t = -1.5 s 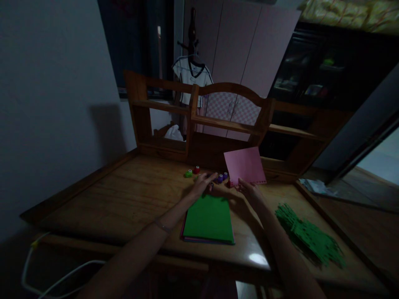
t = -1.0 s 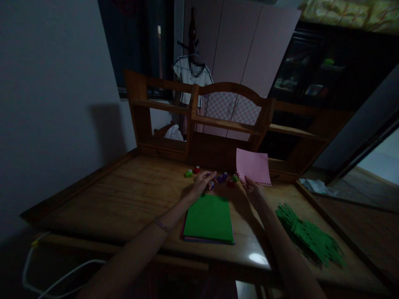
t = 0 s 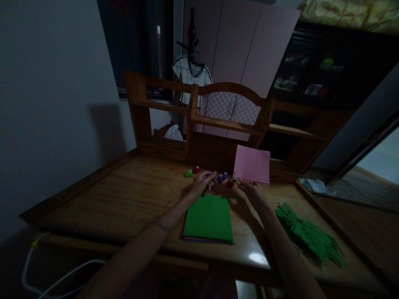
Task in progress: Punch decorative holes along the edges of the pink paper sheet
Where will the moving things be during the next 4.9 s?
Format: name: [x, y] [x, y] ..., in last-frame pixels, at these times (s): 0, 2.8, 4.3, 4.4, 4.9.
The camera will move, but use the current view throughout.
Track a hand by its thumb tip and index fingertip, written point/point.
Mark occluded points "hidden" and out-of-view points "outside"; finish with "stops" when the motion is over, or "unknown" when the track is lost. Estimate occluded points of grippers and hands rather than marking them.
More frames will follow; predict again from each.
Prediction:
pink paper sheet: [252, 164] [247, 167] [240, 169] stops
left hand: [214, 174]/[215, 177] [216, 175]/[216, 178] [224, 191]/[223, 182] stops
right hand: [242, 182]/[241, 181] [237, 187]/[233, 187] [235, 184]/[233, 183] stops

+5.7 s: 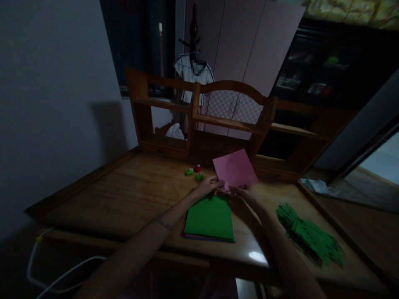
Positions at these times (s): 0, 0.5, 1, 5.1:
pink paper sheet: [235, 170] [234, 171] [234, 171] [249, 168]
purple craft punch: [220, 184] [221, 185] [222, 185] [211, 184]
right hand: [232, 186]/[231, 185] [232, 187]/[230, 186] [232, 187]/[231, 188] [241, 181]/[238, 186]

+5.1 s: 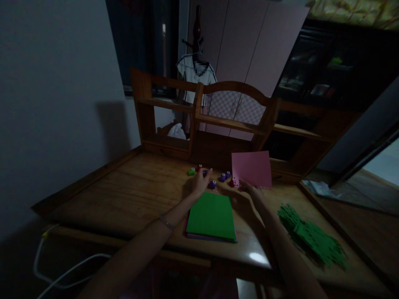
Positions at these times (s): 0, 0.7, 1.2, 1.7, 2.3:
pink paper sheet: [251, 169] [253, 169] [255, 170] [268, 171] [263, 170]
right hand: [243, 181]/[240, 186] [244, 181]/[241, 185] [247, 178]/[245, 184] [257, 179]/[252, 184] [254, 178]/[248, 181]

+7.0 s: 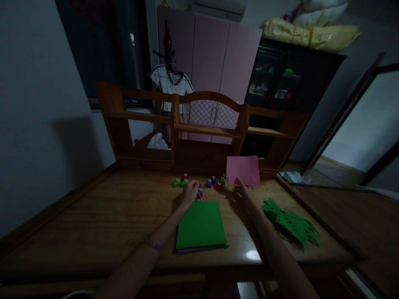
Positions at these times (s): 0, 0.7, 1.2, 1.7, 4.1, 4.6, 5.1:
pink paper sheet: [243, 170] [245, 170] [240, 171] [232, 172] [235, 169] stops
red craft punch: [219, 186] [219, 186] [219, 186] hidden [201, 180] [206, 182] [208, 183]
left hand: [200, 183]/[203, 186] [200, 184]/[203, 187] [201, 184]/[203, 186] [200, 184]/[203, 186] [195, 175]/[202, 177] [206, 182]/[207, 180] [208, 183]/[208, 182]
right hand: [239, 179]/[237, 185] [238, 178]/[237, 183] [235, 181]/[234, 185] [227, 183]/[223, 187] [231, 180]/[230, 184] [232, 180]/[231, 184] [229, 181]/[226, 187]

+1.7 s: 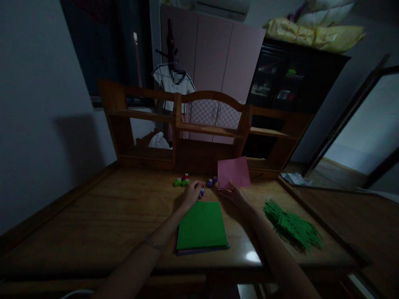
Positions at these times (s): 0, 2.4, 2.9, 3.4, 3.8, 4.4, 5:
red craft punch: hidden [202, 180] [207, 182] [209, 183] stops
left hand: [202, 184]/[204, 186] [197, 175]/[204, 176] [207, 182]/[208, 179] [210, 183]/[209, 182] stops

